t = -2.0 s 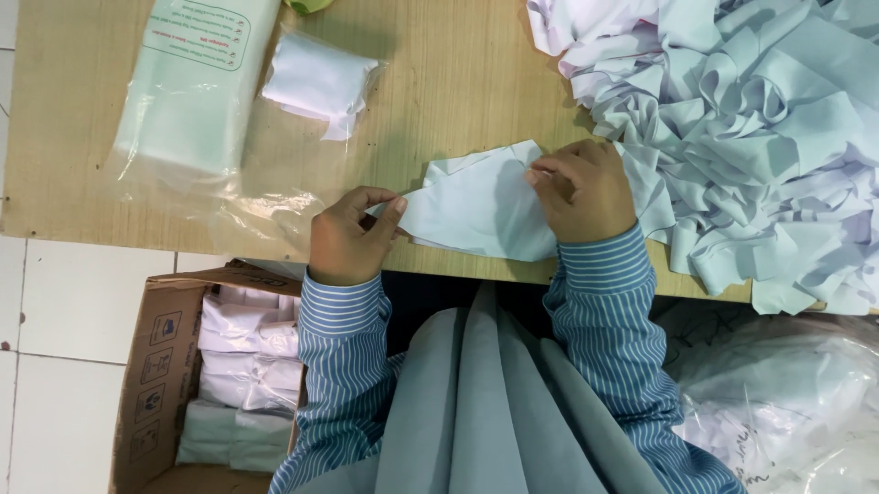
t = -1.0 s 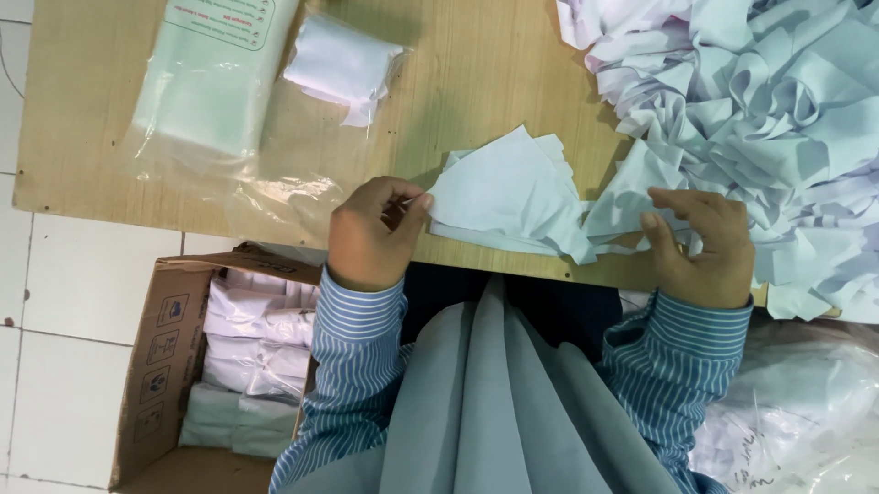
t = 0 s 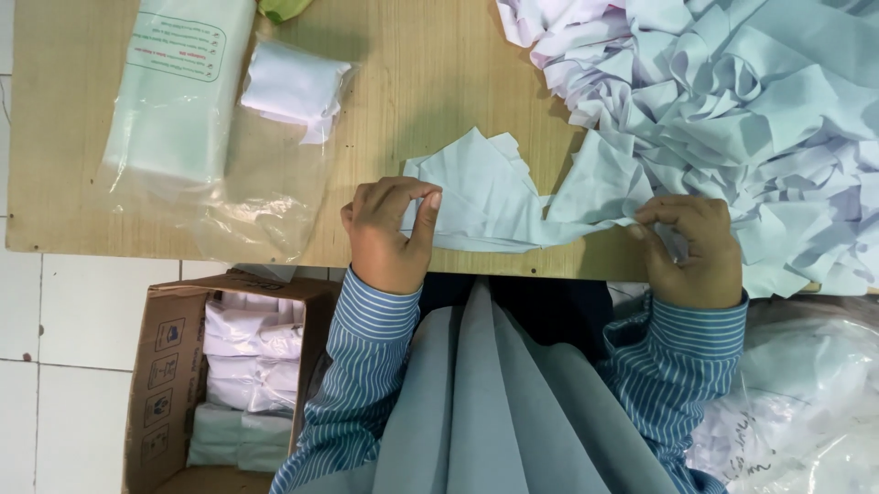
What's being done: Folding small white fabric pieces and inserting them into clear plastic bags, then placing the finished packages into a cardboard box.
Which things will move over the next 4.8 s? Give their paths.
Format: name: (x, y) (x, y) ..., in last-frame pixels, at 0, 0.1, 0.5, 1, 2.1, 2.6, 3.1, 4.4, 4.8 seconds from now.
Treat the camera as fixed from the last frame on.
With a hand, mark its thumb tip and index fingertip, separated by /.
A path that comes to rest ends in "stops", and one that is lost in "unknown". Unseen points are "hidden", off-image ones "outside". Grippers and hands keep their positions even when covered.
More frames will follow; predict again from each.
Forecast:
white fabric piece: (494, 199) (496, 199) (478, 186) (499, 180) (484, 194) (475, 195) (459, 193) (437, 196) (449, 193)
left hand: (436, 196)/(436, 195) (449, 200)/(448, 198) (571, 247)/(570, 212) (536, 194)/(550, 181) (419, 172)/(431, 156) (406, 193)/(408, 163) (336, 180)/(325, 140) (293, 172)/(301, 164) (278, 183)/(291, 157)
right hand: (633, 227)/(642, 220) (648, 220)/(655, 221) (621, 229)/(639, 201) (581, 219)/(612, 173) (566, 194)/(576, 181) (539, 210)/(554, 219) (542, 207)/(556, 219) (516, 210)/(532, 221) (539, 210)/(550, 217)

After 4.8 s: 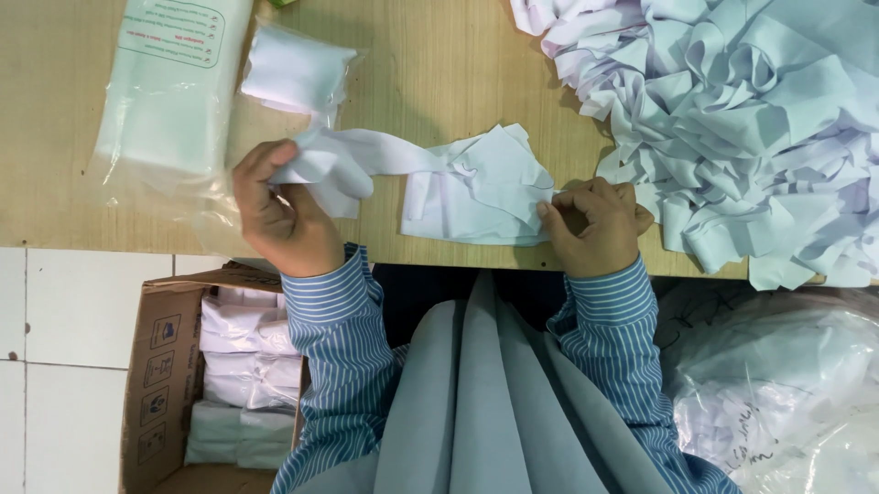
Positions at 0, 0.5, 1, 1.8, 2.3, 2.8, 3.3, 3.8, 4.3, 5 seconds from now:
white fabric piece: (453, 185) (460, 187) (460, 188) (458, 191) (458, 190) (442, 191) (441, 181) (477, 191) (487, 192) (495, 190)
left hand: (278, 175)/(292, 147) (392, 172)/(368, 131) (310, 163)/(319, 164) (319, 171)/(322, 153) (304, 173)/(328, 156) (373, 176)/(384, 157) (417, 205)/(403, 155) (419, 193)/(423, 188) (421, 189)/(425, 175) (425, 182)/(423, 169)
right hand: (543, 203)/(553, 210) (543, 199)/(553, 206) (551, 199)/(557, 206) (533, 207)/(549, 214) (532, 208)/(547, 213) (474, 178)/(475, 142) (441, 136)/(442, 133) (523, 153)/(531, 149) (571, 172)/(562, 199) (594, 190)/(597, 176)

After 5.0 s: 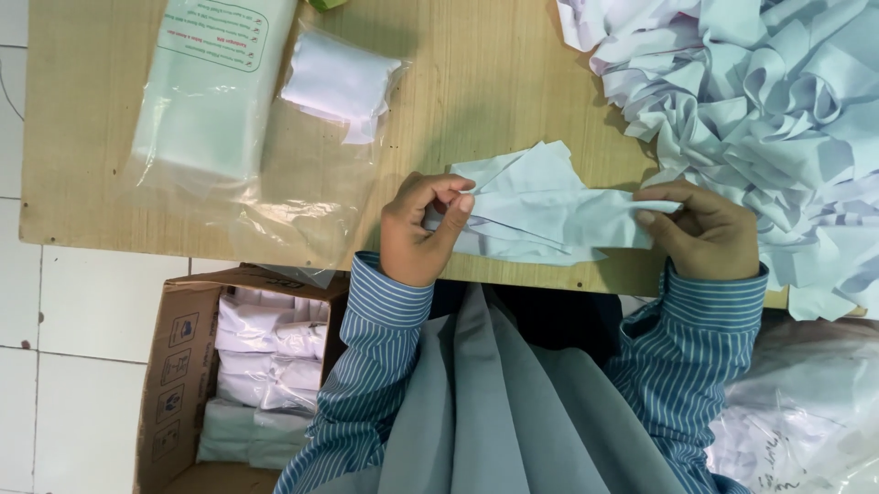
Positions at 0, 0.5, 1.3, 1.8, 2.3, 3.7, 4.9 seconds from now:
white fabric piece: (536, 209) (542, 211) (554, 210) (557, 210) (568, 212) (527, 205) (515, 206)
left hand: (468, 199)/(465, 186) (484, 212)/(472, 214) (476, 218)/(468, 187) (499, 225)/(483, 199) (478, 216)/(472, 200) (510, 241)/(514, 209) (425, 222)/(432, 194)
right hand: (636, 212)/(640, 198) (711, 176)/(686, 231) (695, 185)/(680, 195) (705, 179)/(696, 193) (715, 187)/(706, 209) (611, 199)/(600, 178) (566, 220)/(581, 204)

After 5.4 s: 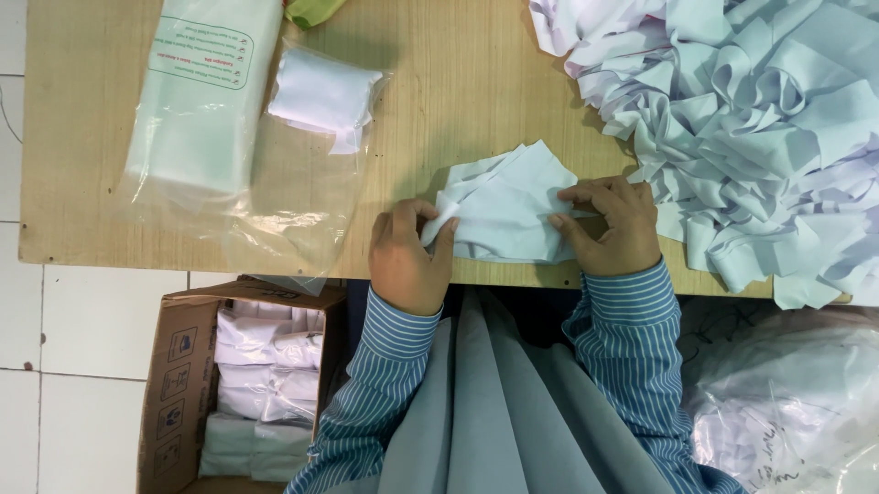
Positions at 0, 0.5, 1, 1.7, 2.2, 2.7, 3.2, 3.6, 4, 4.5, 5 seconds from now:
white fabric piece: (503, 206) (488, 207) (508, 202) (512, 202) (521, 203) (510, 226) (512, 223) (518, 237) (514, 258) (500, 259) (509, 249)
left hand: (451, 220)/(430, 214) (420, 208)/(386, 173) (485, 210)/(454, 165) (494, 206)/(469, 203) (504, 212)/(486, 214) (510, 239)/(503, 211) (496, 243)/(494, 208) (507, 267)/(502, 217) (498, 244)/(503, 213) (457, 225)/(475, 244) (489, 226)/(488, 188)
right hand: (551, 216)/(562, 198) (552, 210)/(560, 198) (543, 225)/(542, 208) (532, 215)/(563, 192) (530, 219)/(546, 207) (550, 220)/(544, 170) (512, 239)/(523, 205) (521, 237)/(530, 198) (524, 243)/(521, 223) (544, 248)/(522, 246) (527, 230)/(540, 188)

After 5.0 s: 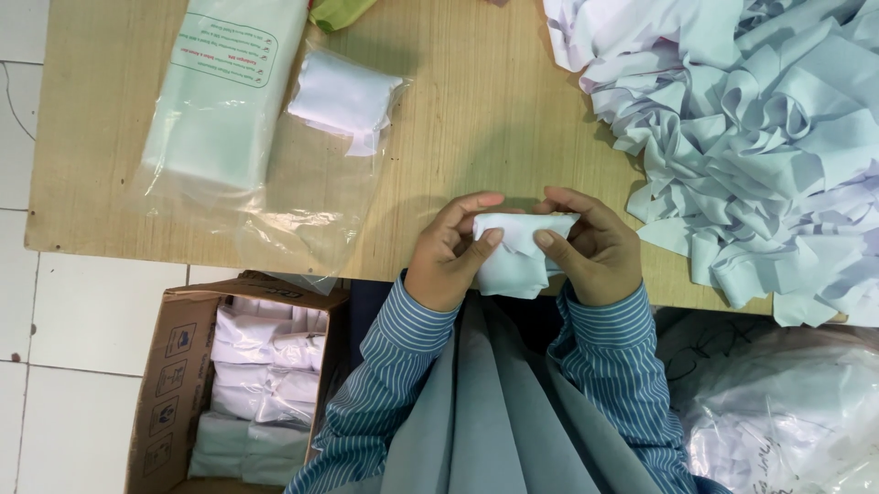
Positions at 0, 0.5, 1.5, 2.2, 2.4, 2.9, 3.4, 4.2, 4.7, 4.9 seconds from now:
white fabric piece: (519, 252) (503, 222) (521, 230) (507, 209) (475, 216) (503, 204) (632, 184) (524, 209) (504, 179) (483, 179)
clear plastic bag with folded fabric: (325, 155) (325, 155) (325, 155) (325, 155) (325, 155) (356, 164) (420, 142) (417, 130) (435, 143) (436, 147)
left hand: (502, 229)/(502, 192) (484, 211)/(486, 179) (504, 226)/(488, 206) (373, 237)/(368, 220) (267, 278)/(262, 241) (330, 254)/(324, 250) (480, 222)/(475, 223) (478, 174)/(479, 168) (507, 200)/(520, 194) (508, 208)/(516, 197)
right hand: (538, 234)/(552, 194) (496, 261)/(503, 217) (523, 252)/(525, 221) (522, 210)/(533, 197) (492, 216)/(498, 195) (525, 207)/(523, 175) (650, 194)/(652, 151) (521, 220)/(534, 197) (525, 206)/(530, 183) (520, 217)/(516, 192)

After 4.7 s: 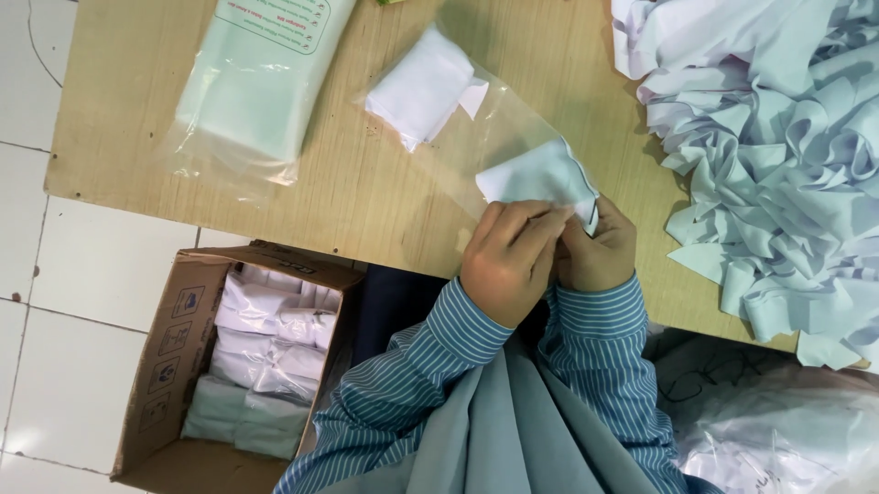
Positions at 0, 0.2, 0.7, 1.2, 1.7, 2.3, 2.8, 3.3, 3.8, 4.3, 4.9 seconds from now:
white fabric piece: (541, 185) (521, 183) (538, 195) (502, 169) (497, 171) (510, 166) (523, 161) (513, 163) (516, 164) (529, 181) (634, 76)
clear plastic bag with folded fabric: (478, 140) (480, 144) (498, 161) (492, 156) (492, 162) (504, 169) (517, 168) (508, 162) (515, 165) (519, 170) (654, 58)
left hand: (554, 212)/(570, 209) (554, 221)/(566, 212) (559, 244)/(542, 204) (571, 261)/(580, 247) (572, 273)/(578, 254) (536, 237)/(549, 210) (561, 232)/(559, 197) (609, 235)/(589, 173) (618, 242)/(593, 148) (556, 140)/(551, 135) (620, 35)/(599, 24)
right hand: (559, 217)/(567, 193) (554, 227)/(553, 201) (589, 242)/(604, 224) (553, 235)/(537, 183) (554, 257)/(536, 213) (614, 225)/(604, 198) (658, 199)/(657, 194) (583, 249)/(619, 216) (630, 225)/(663, 205) (667, 225)/(691, 198) (703, 100)/(696, 88)

